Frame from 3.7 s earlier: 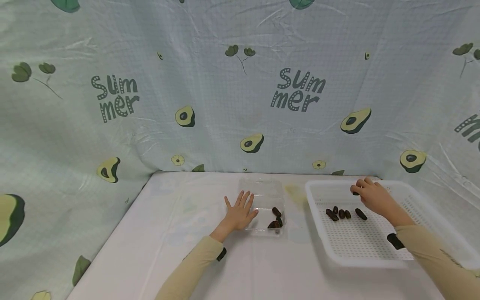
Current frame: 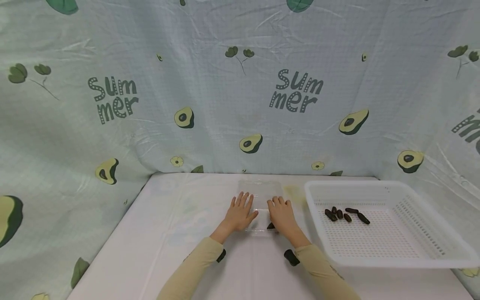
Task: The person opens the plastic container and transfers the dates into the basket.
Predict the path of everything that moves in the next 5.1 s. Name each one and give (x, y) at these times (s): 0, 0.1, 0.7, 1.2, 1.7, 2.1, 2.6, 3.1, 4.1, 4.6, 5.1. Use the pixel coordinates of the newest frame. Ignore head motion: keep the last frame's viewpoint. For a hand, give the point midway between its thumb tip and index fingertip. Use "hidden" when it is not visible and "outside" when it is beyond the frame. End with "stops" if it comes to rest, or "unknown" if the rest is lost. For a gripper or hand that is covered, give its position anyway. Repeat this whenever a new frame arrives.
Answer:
dark brown date: hidden hidden hidden hidden hidden hidden hidden hidden hidden (365, 183) (372, 193)
right hand: (267, 208) (267, 209) (267, 212) (267, 211) (267, 210) (268, 208) (267, 205) (272, 202) (333, 188) (361, 185) (370, 194)

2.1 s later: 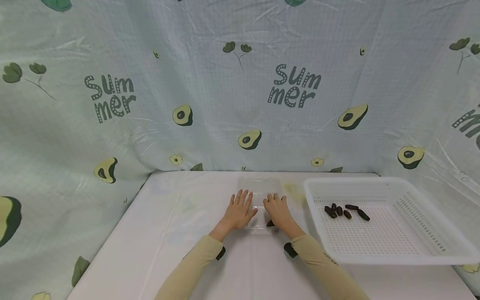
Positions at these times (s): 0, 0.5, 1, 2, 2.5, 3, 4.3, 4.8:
dark brown date: hidden hidden hidden hidden (364, 180) (371, 190) (362, 209) (362, 209)
right hand: (267, 205) (266, 202) (270, 200) (331, 185) (360, 182) (369, 191) (356, 197) (340, 193)

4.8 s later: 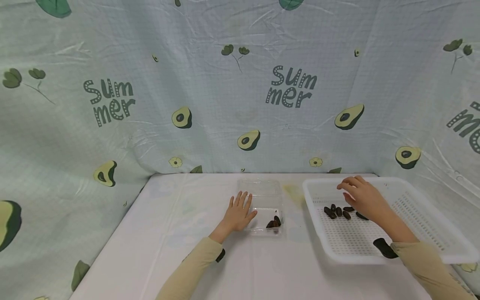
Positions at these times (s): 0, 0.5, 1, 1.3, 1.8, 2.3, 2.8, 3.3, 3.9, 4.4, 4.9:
dark brown date: (271, 224) (271, 224) (271, 224) (271, 224) (271, 224) (269, 223) (267, 222) (267, 219) (266, 210) (272, 201) (309, 194)
right hand: (338, 193) (305, 189) (272, 203) (265, 208) (265, 218) (264, 225) (264, 226) (263, 222) (263, 211) (268, 202) (305, 197)

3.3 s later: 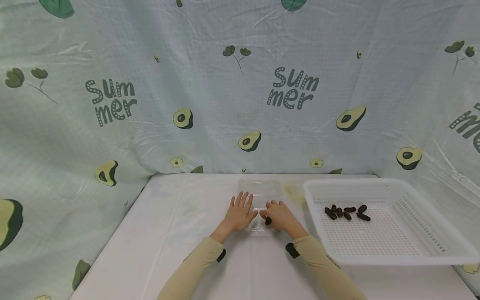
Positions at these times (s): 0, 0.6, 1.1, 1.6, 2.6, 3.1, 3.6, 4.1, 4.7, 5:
dark brown date: (268, 220) (268, 211) (273, 201) (310, 195) (367, 198) (360, 203) (354, 214) stops
right hand: (264, 223) (264, 212) (269, 203) (307, 198) (363, 201) (355, 204) (356, 205) (352, 205) (332, 203) (319, 201)

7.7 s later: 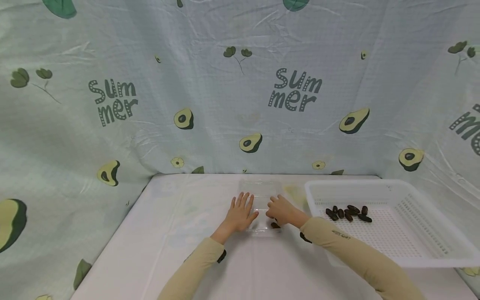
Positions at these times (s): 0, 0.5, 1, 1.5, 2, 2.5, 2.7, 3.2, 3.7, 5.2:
dark brown date: hidden hidden (285, 199) (322, 196) (360, 197) (366, 197) (363, 199) (361, 200) (346, 202) (346, 202)
right hand: (272, 220) (268, 213) (280, 207) (313, 201) (354, 199) (361, 200) (358, 200) (356, 202) (354, 201) (293, 189)

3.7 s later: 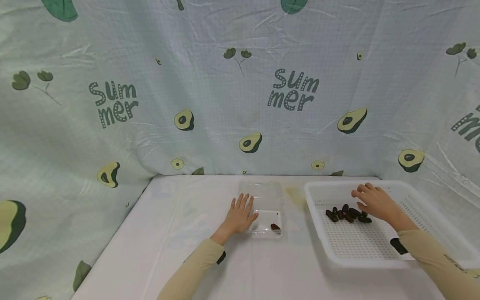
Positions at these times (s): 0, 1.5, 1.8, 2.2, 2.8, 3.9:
right hand: (352, 201) (291, 190) (276, 195) (269, 202) (271, 215) (270, 219)

